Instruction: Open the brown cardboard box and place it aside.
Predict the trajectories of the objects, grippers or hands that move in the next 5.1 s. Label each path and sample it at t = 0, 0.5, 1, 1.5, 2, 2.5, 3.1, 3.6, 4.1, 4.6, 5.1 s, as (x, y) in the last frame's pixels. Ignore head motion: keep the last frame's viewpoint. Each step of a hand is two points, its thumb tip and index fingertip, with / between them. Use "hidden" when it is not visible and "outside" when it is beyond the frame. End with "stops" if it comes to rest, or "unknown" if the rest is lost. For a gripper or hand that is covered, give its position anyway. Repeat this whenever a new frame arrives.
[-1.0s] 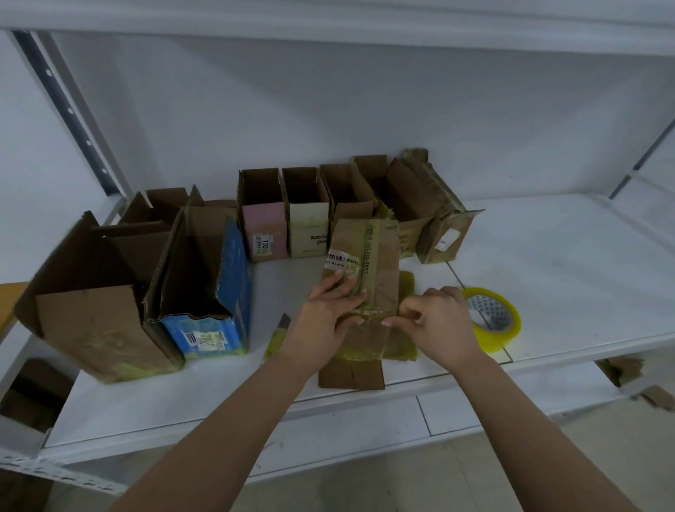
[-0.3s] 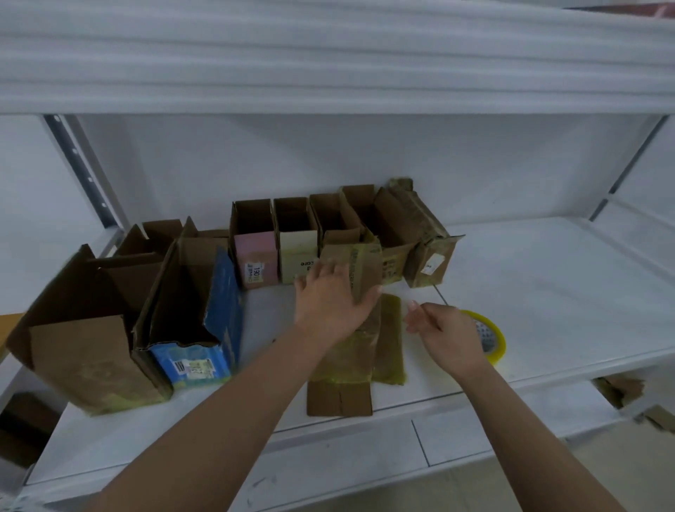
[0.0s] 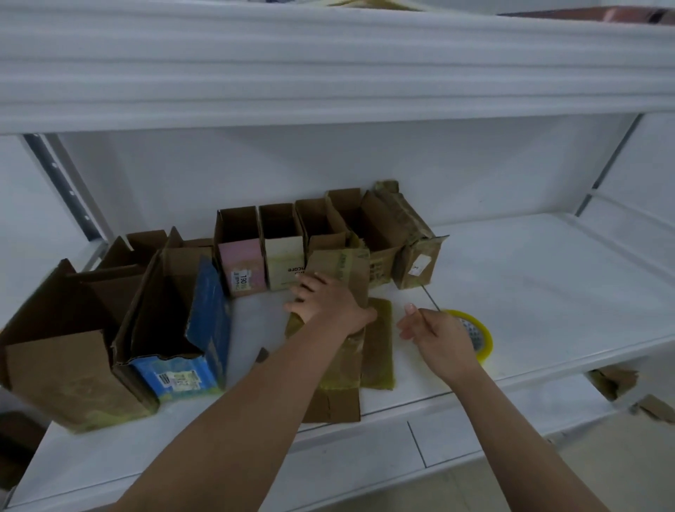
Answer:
taped brown cardboard box: (343, 322) (341, 321) (333, 326) (333, 338) (335, 328) stops
left hand: (376, 310)/(311, 270) (348, 335)/(366, 236) (310, 268)/(297, 234) (325, 325)/(328, 305) (342, 368)/(329, 304) (297, 371)/(293, 382) (293, 372)/(290, 372) (313, 365)/(299, 333) (338, 359)/(341, 324) stops
right hand: (407, 303)/(398, 330) (387, 326)/(391, 225) (359, 323)/(400, 263) (349, 348)/(356, 316) (339, 362)/(355, 315) (336, 354)/(353, 309) (337, 356)/(354, 310) (343, 356)/(354, 315) (357, 359)/(385, 368) (378, 346)/(384, 374) (354, 359)/(382, 360)

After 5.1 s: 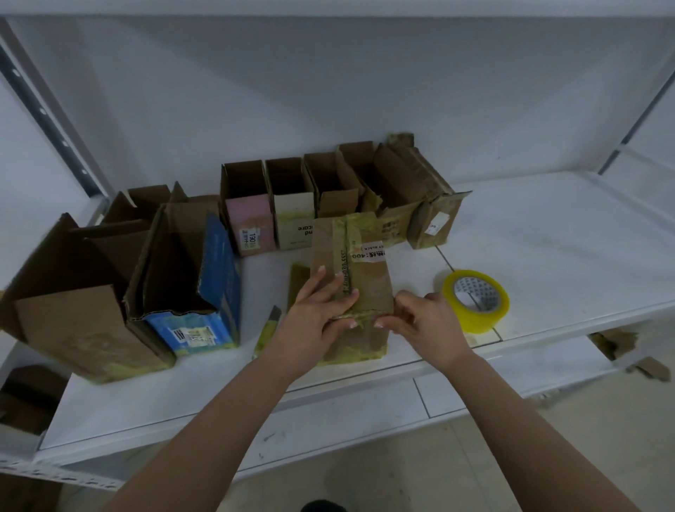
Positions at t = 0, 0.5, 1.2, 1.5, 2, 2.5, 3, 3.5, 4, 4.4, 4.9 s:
taped brown cardboard box: (351, 287) (351, 286) (340, 282) (339, 259) (369, 292) (366, 292) (366, 293) (325, 278) (274, 282) (288, 300) (273, 281)
yellow utility knife: (268, 331) (268, 331) (268, 331) (268, 331) (268, 331) (282, 322) (301, 249) (262, 231) (206, 239) (276, 200) (238, 225)
left hand: (354, 316)/(357, 284) (355, 316)/(359, 284) (382, 298)/(346, 244) (298, 244)/(300, 239) (312, 328)/(308, 321) (263, 336)/(249, 316) (339, 255)/(307, 254) (266, 243)/(257, 255) (240, 241)/(216, 246) (292, 204)/(280, 196) (253, 234)/(240, 234)
right hand: (372, 317)/(399, 318) (383, 310)/(402, 318) (422, 293)/(411, 310) (426, 274)/(411, 293) (396, 282)/(417, 275) (397, 286)/(408, 283) (406, 268)/(402, 264) (367, 274)/(356, 270) (288, 244)/(297, 235) (315, 264)/(309, 261) (294, 245)/(305, 237)

